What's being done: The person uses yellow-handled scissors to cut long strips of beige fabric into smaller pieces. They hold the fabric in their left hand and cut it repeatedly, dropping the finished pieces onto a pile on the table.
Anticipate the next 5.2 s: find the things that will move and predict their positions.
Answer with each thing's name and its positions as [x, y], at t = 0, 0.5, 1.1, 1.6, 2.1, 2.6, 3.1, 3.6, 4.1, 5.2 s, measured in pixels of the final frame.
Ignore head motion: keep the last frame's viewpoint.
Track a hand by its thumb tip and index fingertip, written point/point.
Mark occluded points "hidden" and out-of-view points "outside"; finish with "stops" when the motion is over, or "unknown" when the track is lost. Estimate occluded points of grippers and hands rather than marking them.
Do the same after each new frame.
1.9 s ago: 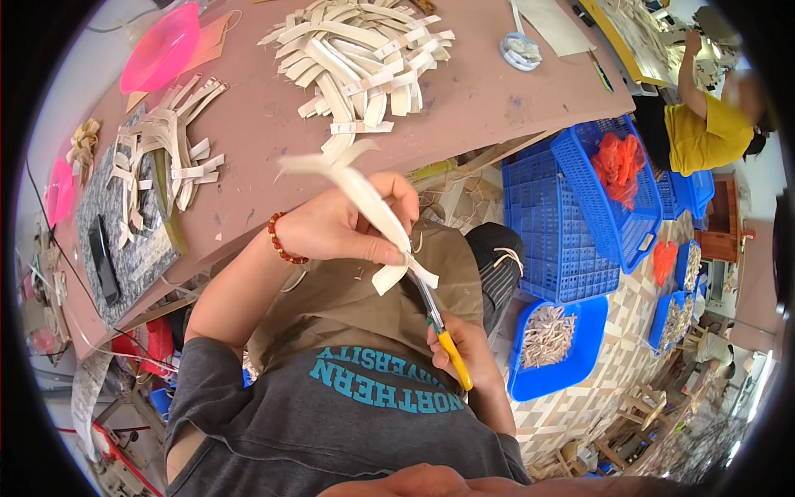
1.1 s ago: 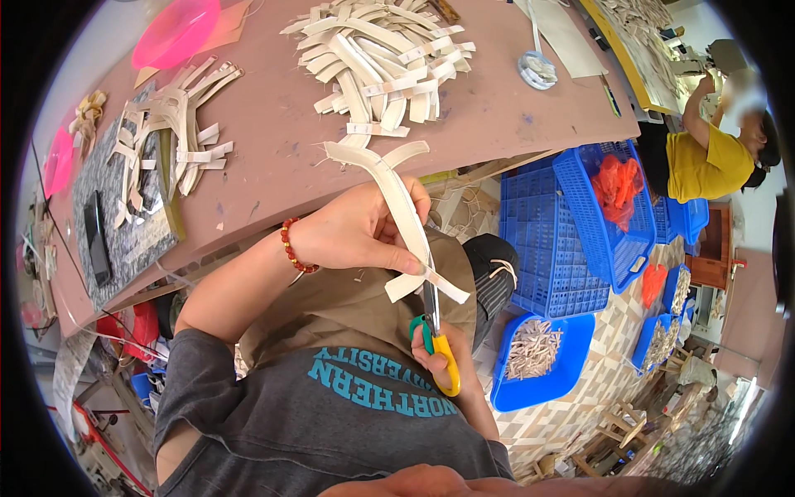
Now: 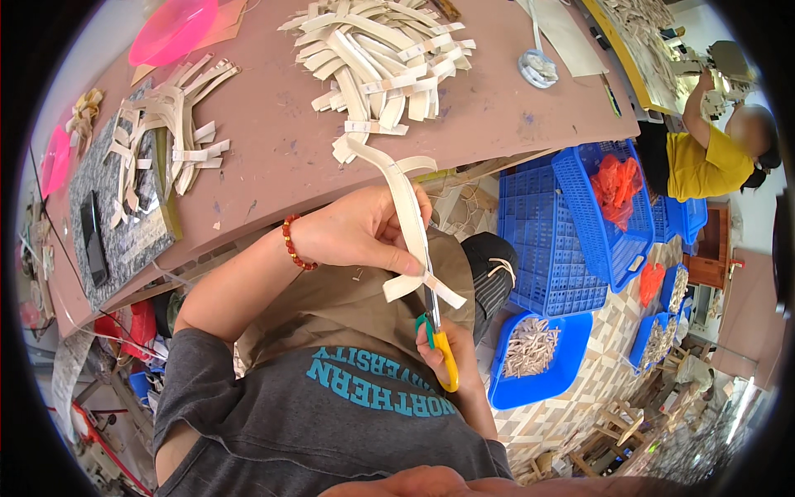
beige branched fabric strap: [407, 211] [426, 220] [424, 220] [431, 220] [435, 240] [434, 248] [413, 257] [407, 267] [409, 270] [407, 285]
left hand: [420, 270]/[424, 230] [428, 264]/[438, 237] [427, 267]/[434, 238] [423, 229]/[424, 217] [428, 255]/[431, 245] [425, 267]/[437, 242] [412, 238]/[414, 232] [398, 250]/[390, 252] [399, 251]/[388, 253] [405, 271]/[398, 270]
right hand: [419, 352]/[421, 340] [417, 337]/[411, 328] [417, 345]/[410, 331] [422, 340]/[411, 327] [429, 345]/[413, 331] [427, 338]/[417, 337] [407, 343]/[418, 336] [402, 348]/[416, 336] [415, 355]/[418, 341] [398, 355]/[434, 315]

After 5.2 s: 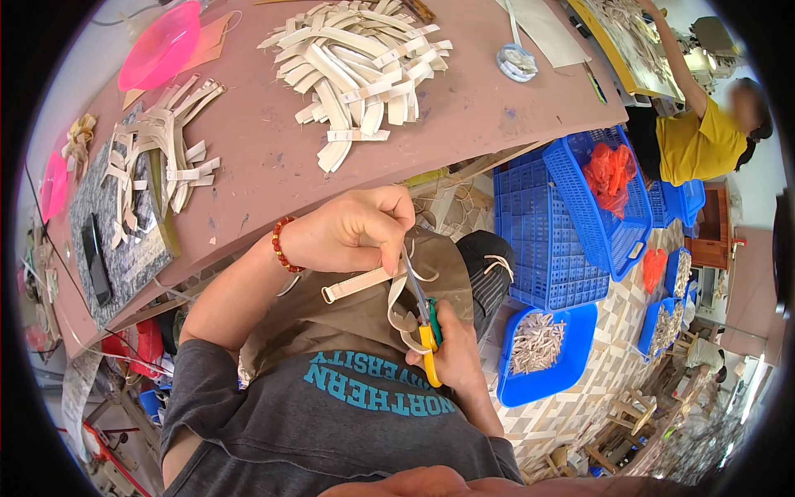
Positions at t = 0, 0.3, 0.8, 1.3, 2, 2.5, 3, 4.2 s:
beige branched fabric strap: [396, 286] [400, 285] [402, 285] [398, 286] [393, 291] [397, 281] [399, 285] [385, 300]
left hand: [393, 272]/[386, 271] [396, 268]/[388, 270] [397, 271]/[386, 270] [393, 275]/[381, 271] [393, 276]/[383, 277] [407, 259]/[409, 220] [418, 260]/[406, 219] [412, 283]/[410, 240]
right hand: [396, 356]/[430, 315] [395, 364]/[428, 316] [392, 361]/[429, 317] [390, 363]/[425, 318] [392, 361]/[426, 322] [403, 354]/[422, 335] [427, 339]/[409, 325] [417, 346]/[420, 340]

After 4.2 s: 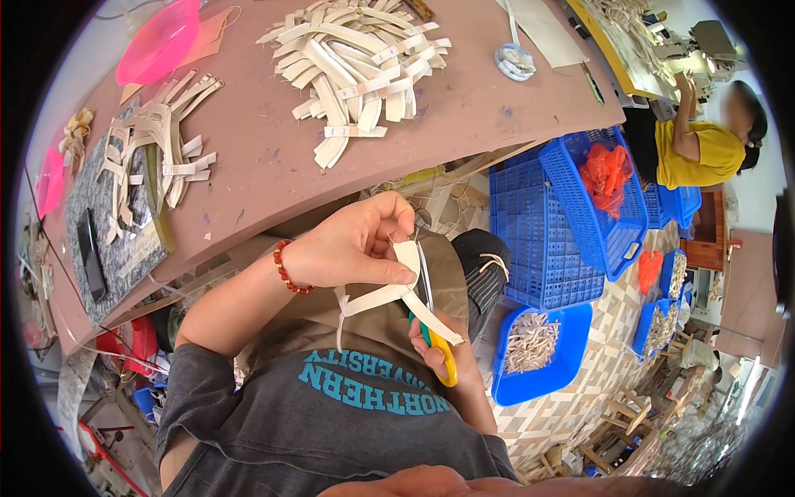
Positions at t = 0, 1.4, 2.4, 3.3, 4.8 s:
scissors with yellow and green handles: [430, 317] [445, 295] [442, 305] [445, 307] [455, 284]
beige branched fabric strap: [380, 297] [406, 261] [386, 259] [384, 260] [120, 177]
left hand: [407, 279]/[406, 236] [392, 257]/[415, 239] [385, 263]/[379, 280] [386, 273]/[377, 282] [352, 83]/[337, 96]
right hand: [412, 343]/[415, 338] [424, 320]/[434, 310] [431, 331]/[474, 313] [433, 331]/[476, 312] [429, 308]/[454, 299]

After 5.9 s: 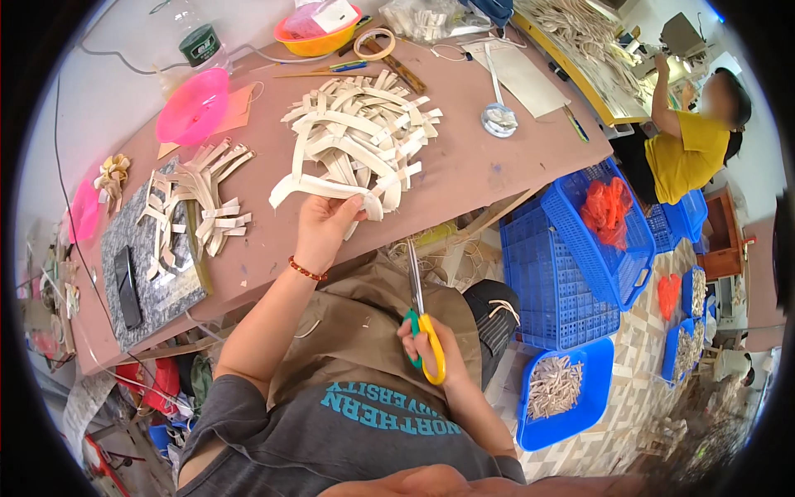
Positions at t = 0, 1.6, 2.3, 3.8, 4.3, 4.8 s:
scissors with yellow and green handles: [419, 308] [430, 342] [433, 349] [428, 351] stops
beige branched fabric strap: [325, 188] [363, 245] [373, 246] [354, 258] [352, 266] [357, 267]
left hand: [357, 200]/[357, 189] [400, 276]/[398, 246] [402, 285]/[404, 259] [390, 297]/[394, 295] [389, 309]/[394, 311] [388, 311]/[393, 313]
right hand: [416, 334]/[402, 331] [429, 373]/[414, 369] [432, 379]/[424, 383] [416, 383]/[424, 371] [419, 384]/[421, 384] [419, 387]/[425, 382]

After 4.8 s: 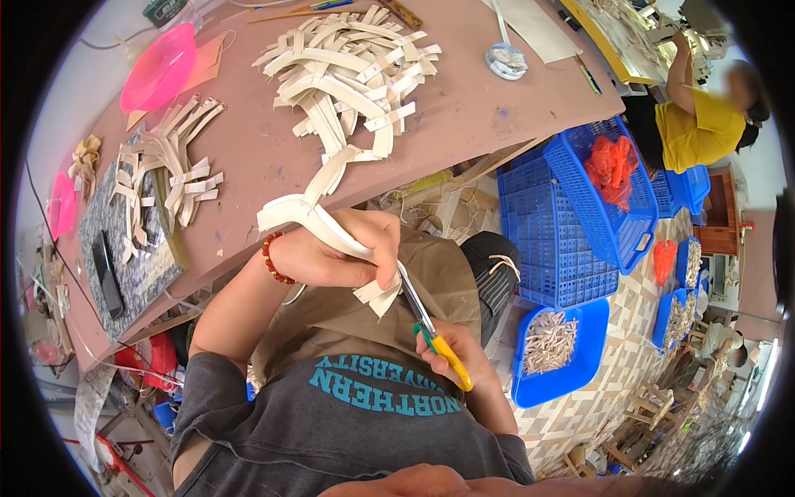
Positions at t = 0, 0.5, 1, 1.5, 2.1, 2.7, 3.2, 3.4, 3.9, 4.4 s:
beige branched fabric strap: [337, 236] [375, 217] [376, 214] [382, 211] [393, 221] [397, 227] [413, 252] [410, 253] [407, 259] [394, 266]
left hand: [380, 279]/[385, 283] [400, 265]/[401, 221] [398, 271]/[397, 227] [393, 255]/[397, 218] [399, 270]/[408, 237] [401, 258]/[412, 224] [411, 263]/[413, 245] [409, 267]/[415, 244] [400, 245]/[412, 217] [389, 255]/[401, 237]
right hand: [417, 359]/[423, 351] [423, 353]/[422, 350] [423, 355]/[426, 356] [415, 348]/[418, 347] [419, 354]/[419, 352] [420, 348]/[418, 345] [442, 349]/[407, 337] [431, 345]/[412, 340] [421, 344]/[413, 341] [410, 346]/[418, 344]

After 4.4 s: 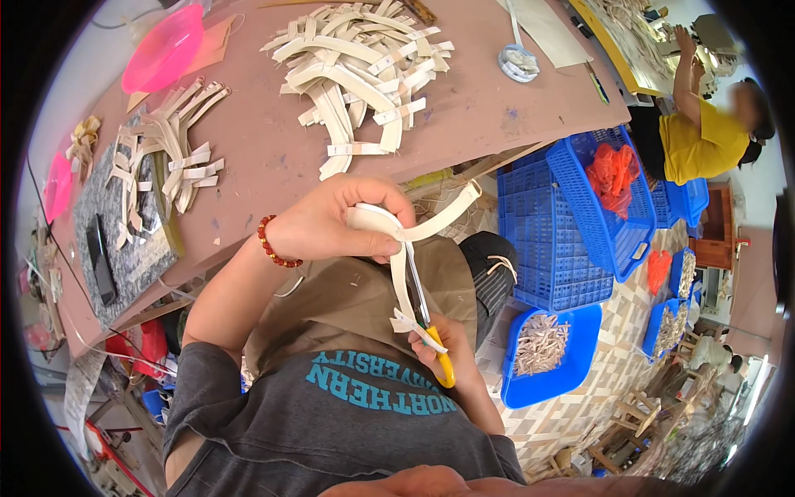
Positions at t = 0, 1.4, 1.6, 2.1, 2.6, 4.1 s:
beige branched fabric strap: [399, 263] [397, 279] [395, 283] [384, 291] [399, 269] [382, 289]
left hand: [394, 252]/[407, 234] [389, 263]/[383, 267] [388, 264]/[382, 270] [384, 272]/[373, 278] [406, 248]/[409, 207] [406, 270]/[410, 230]
right hand: [407, 344]/[416, 342] [412, 351]/[410, 338] [409, 355]/[412, 336] [412, 364]/[420, 341] [426, 345]/[417, 330] [425, 355]/[420, 341]

